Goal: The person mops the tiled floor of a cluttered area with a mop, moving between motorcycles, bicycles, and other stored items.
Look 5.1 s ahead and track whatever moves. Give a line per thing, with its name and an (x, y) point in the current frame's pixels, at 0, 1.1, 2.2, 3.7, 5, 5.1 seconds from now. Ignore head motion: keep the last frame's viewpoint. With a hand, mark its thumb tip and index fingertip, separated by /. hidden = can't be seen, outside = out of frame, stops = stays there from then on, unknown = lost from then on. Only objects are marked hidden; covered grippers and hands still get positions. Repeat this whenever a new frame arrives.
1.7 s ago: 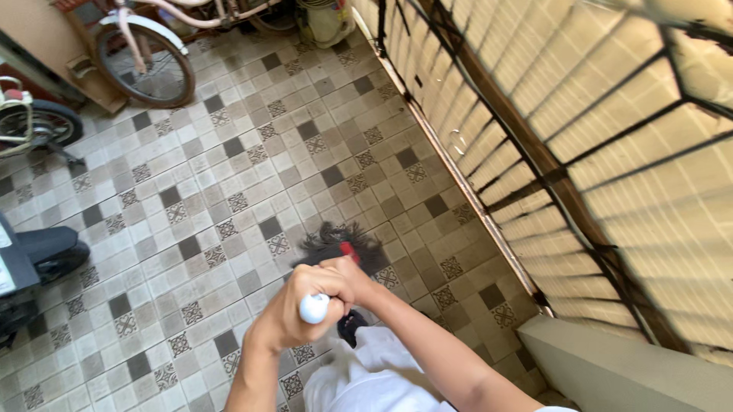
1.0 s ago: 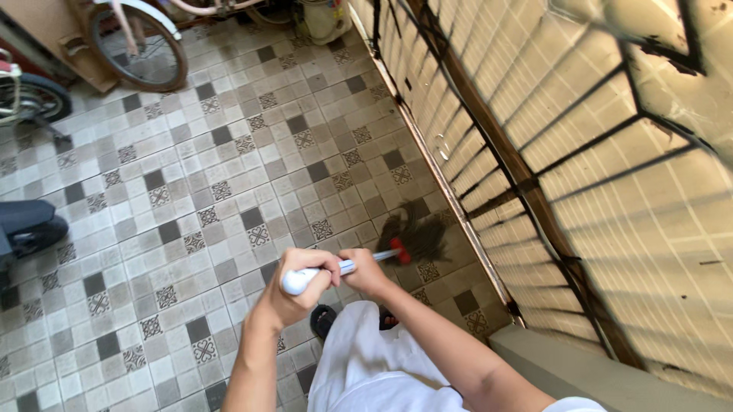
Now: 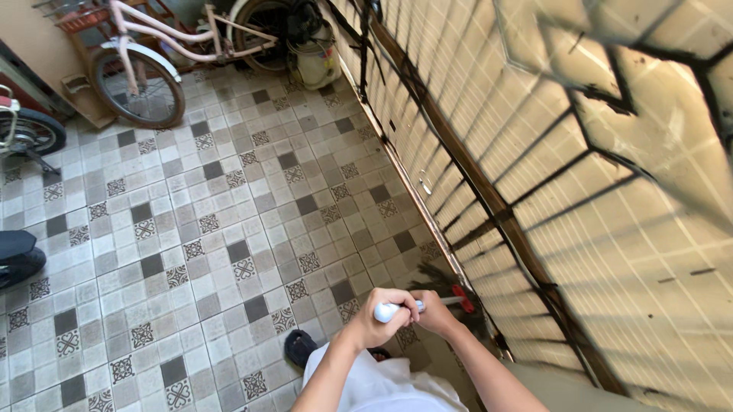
string mop with white handle and red clamp: (433, 302) outside outside outside outside outside
left hand: (405, 313)/(412, 319) outside outside outside outside outside
right hand: (404, 317)/(406, 308) (33, 178)/(25, 164) outside outside outside outside

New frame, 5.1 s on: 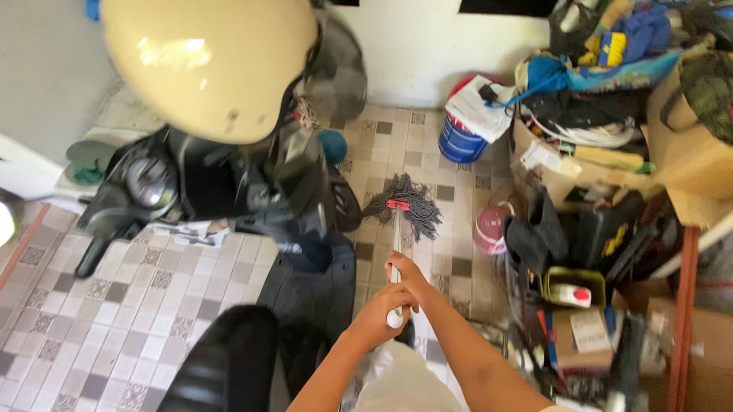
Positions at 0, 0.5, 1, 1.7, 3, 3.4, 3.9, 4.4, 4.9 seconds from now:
string mop with white handle and red clamp: (397, 241) (374, 213) (341, 188) (379, 158) (389, 118) (402, 155) (369, 111) (339, 112) (400, 147)
left hand: (408, 311)/(414, 310) (389, 259)/(391, 256) (346, 215)/(346, 212) (379, 122)/(376, 115) (378, 79)/(386, 81) (374, 112)/(382, 113) (387, 81)/(392, 80) (315, 70)/(323, 72) (361, 107)/(369, 110)
right hand: (389, 270)/(389, 271) (371, 229)/(372, 233) (339, 217)/(341, 214) (367, 184)/(370, 173) (380, 149)/(378, 150) (391, 182)/(393, 183) (351, 139)/(358, 144) (323, 144)/(325, 144) (387, 170)/(390, 173)

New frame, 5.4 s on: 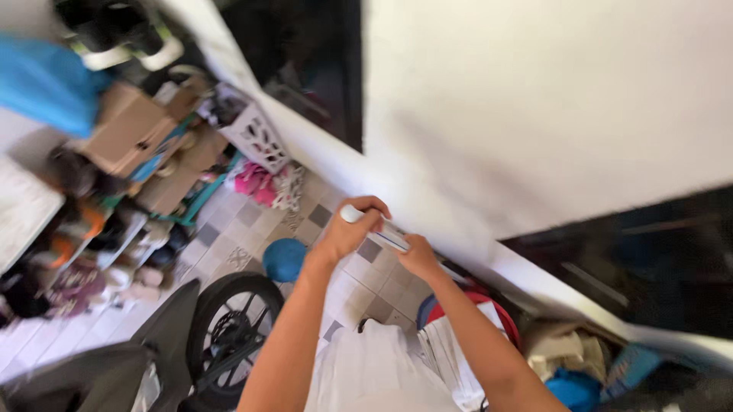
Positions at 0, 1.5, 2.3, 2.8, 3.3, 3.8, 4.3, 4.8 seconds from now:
string mop with white handle and red clamp: (408, 246) (270, 176) (255, 136) (264, 159) (268, 166) (271, 168) (269, 152) (274, 139)
blue ball: (285, 260) (265, 182) (190, 115) (169, 165) hidden hidden hidden hidden
left hand: (378, 215)/(389, 218) (227, 131)/(242, 126) (215, 105)/(226, 95) (251, 145)/(255, 137) (230, 146)/(236, 135) (236, 144)/(243, 133) (279, 153)/(280, 147) (240, 119)/(247, 116)
right hand: (395, 247)/(400, 242) (271, 195)/(277, 196) (256, 173)/(253, 171) (269, 188)/(272, 185) (271, 203)/(264, 200) (272, 207)/(268, 207) (276, 187)/(289, 181) (279, 176)/(276, 175)

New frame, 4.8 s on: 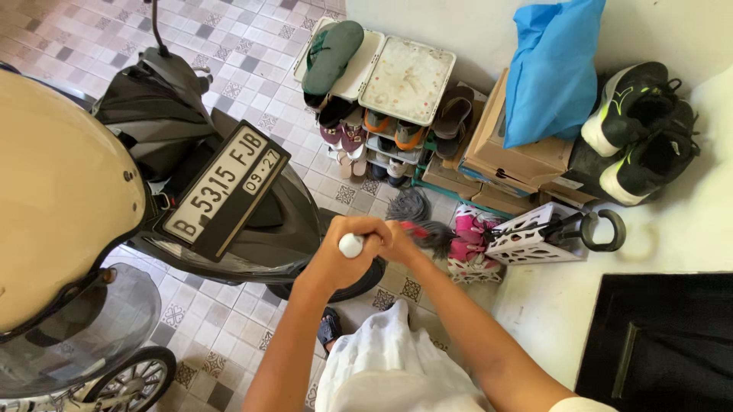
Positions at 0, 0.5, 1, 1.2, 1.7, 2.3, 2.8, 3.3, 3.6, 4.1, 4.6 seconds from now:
string mop with white handle and red clamp: (392, 237) (364, 208) (400, 214) (408, 214) (418, 209) (447, 217) (367, 194) (394, 209) (464, 217) (415, 217) (385, 214)
left hand: (377, 240)/(386, 242) (393, 223)/(405, 216) (376, 205)/(384, 208) (375, 203)/(383, 208) (429, 190)/(434, 193) (428, 236)/(437, 238) (376, 180)/(380, 185) (404, 205)/(411, 206) (438, 229)/(446, 232) (432, 196)/(434, 198) (423, 210)/(428, 214)
right hand: (369, 246)/(368, 241) (354, 226)/(353, 220) (379, 221)/(382, 220) (389, 214)/(392, 222) (385, 215)/(384, 206) (423, 221)/(431, 229) (339, 214)/(343, 201) (374, 223)/(373, 217) (434, 222)/(442, 229) (378, 222)/(377, 218) (381, 229)/(376, 226)

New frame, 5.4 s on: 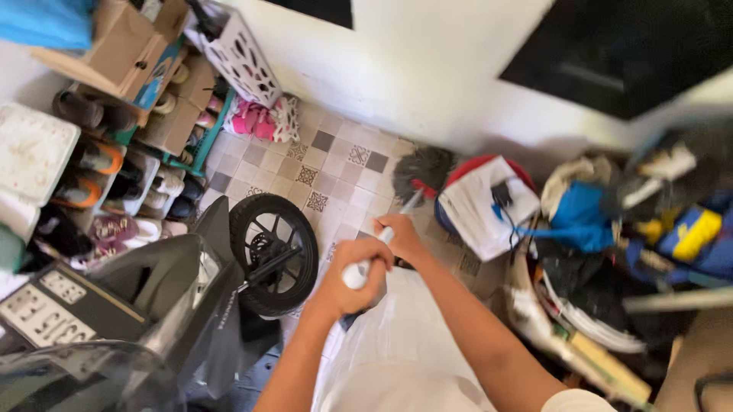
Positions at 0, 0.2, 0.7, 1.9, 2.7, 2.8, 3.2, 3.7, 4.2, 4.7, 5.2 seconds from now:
string mop with white handle and red clamp: (397, 220) (367, 240) (393, 270) (430, 323) (476, 311) (459, 306) (417, 292) (502, 319) (462, 291) (429, 289) (499, 307)
left hand: (380, 265)/(387, 269) (353, 250)/(358, 253) (387, 288)/(393, 293) (476, 396)/(479, 394) (441, 364)/(447, 367) (440, 361)/(442, 365) (474, 360)/(473, 354) (492, 387)/(498, 395) (444, 326)/(446, 332) (473, 366)/(478, 363) (471, 363)/(475, 370)
right hand: (376, 239)/(385, 235) (345, 241)/(346, 232) (373, 261)/(379, 253) (407, 299)/(406, 290) (427, 291)/(436, 302) (412, 285)/(420, 297) (386, 281)/(387, 272) (463, 293)/(469, 302) (421, 264)/(422, 270) (399, 277)/(396, 268) (460, 280)/(464, 295)

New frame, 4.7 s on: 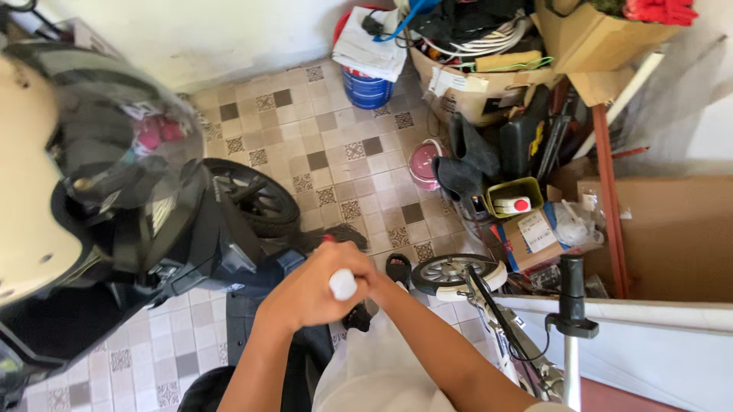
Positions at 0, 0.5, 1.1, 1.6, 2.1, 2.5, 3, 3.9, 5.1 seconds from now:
string mop with white handle and red clamp: (334, 259) (409, 244) (336, 262) (379, 262) (379, 287) (352, 259) (362, 228) (366, 270) (417, 263)
left hand: (365, 287)/(370, 283) (387, 294)/(392, 297) (350, 278)/(352, 272) (419, 288)/(423, 284) (377, 305)/(381, 303) (363, 316)/(366, 317) (402, 299)/(403, 299) (306, 312)/(313, 313) (388, 308)/(395, 309)
right hand: (324, 270)/(318, 265) (384, 247)/(395, 257) (323, 271)/(312, 263) (362, 275)/(357, 267) (352, 298)/(347, 288) (331, 257)/(345, 267) (347, 239)/(361, 243) (355, 266)/(363, 271) (385, 261)/(396, 265)

